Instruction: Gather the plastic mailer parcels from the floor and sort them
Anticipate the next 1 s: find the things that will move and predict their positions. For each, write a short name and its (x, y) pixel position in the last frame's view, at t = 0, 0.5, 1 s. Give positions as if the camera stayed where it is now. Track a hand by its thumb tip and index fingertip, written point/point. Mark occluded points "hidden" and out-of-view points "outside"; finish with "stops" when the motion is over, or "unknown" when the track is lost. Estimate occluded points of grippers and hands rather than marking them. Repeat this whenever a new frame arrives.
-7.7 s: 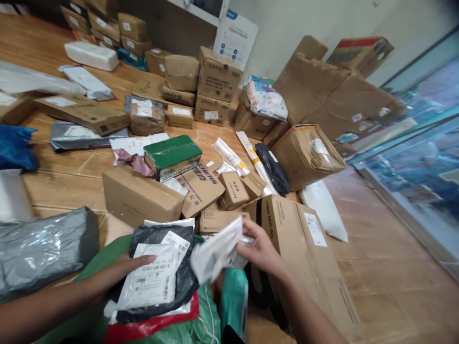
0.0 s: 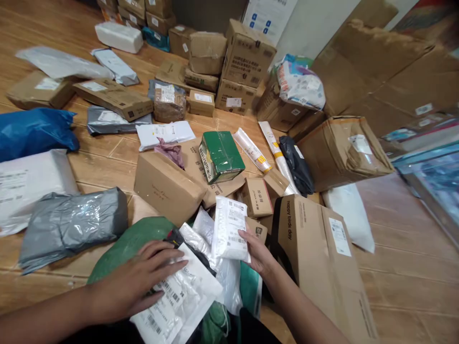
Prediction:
small clear packet with yellow-marked label: (166, 304) (142, 285) (115, 264)
white padded mailer with shipping label: (231, 229) (168, 329) (167, 315)
left hand: (159, 280)/(183, 264) (166, 286)/(175, 272) (114, 264)/(143, 242)
right hand: (237, 232)/(233, 218) (206, 305)/(198, 283) (182, 294)/(179, 283)

